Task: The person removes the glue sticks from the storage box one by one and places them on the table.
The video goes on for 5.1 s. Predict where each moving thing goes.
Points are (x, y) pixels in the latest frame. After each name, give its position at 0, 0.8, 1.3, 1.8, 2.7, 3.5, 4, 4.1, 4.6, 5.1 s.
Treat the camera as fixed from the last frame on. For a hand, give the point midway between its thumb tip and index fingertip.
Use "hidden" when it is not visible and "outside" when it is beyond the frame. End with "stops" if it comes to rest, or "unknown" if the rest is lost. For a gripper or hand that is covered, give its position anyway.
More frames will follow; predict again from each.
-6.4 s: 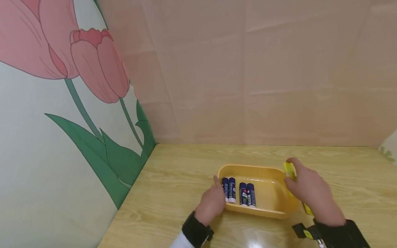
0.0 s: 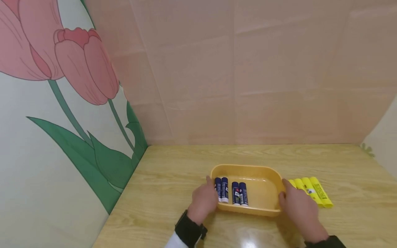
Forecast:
dark blue glue stick: (243, 194) (243, 194) hidden hidden hidden hidden (247, 174) (246, 173) (239, 170) (234, 170)
left hand: (222, 182) (250, 190) (256, 196) (256, 194) (257, 187) (259, 183) (258, 178) (257, 178) (252, 170) (248, 168)

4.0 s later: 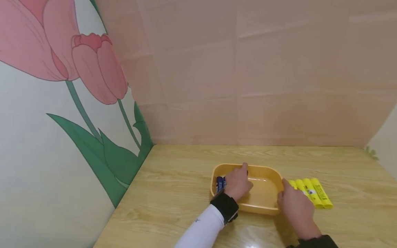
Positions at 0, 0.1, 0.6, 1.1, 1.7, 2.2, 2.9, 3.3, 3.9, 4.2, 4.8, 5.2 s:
dark blue glue stick: (247, 173) (246, 172) (239, 169) (234, 168) (227, 170) (215, 171) (202, 180) (206, 186) stops
left hand: (258, 177) (257, 177) (251, 169) (247, 167) (241, 168) (229, 169) (215, 173) (218, 178) (217, 176) stops

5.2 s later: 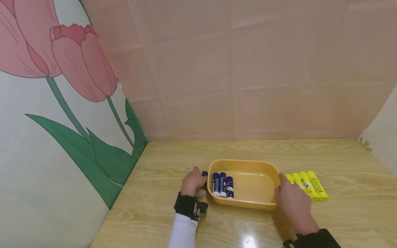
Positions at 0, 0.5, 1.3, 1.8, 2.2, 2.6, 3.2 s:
left hand: (211, 173) (210, 177) (211, 177) (212, 181) (212, 180) (213, 179) (211, 169)

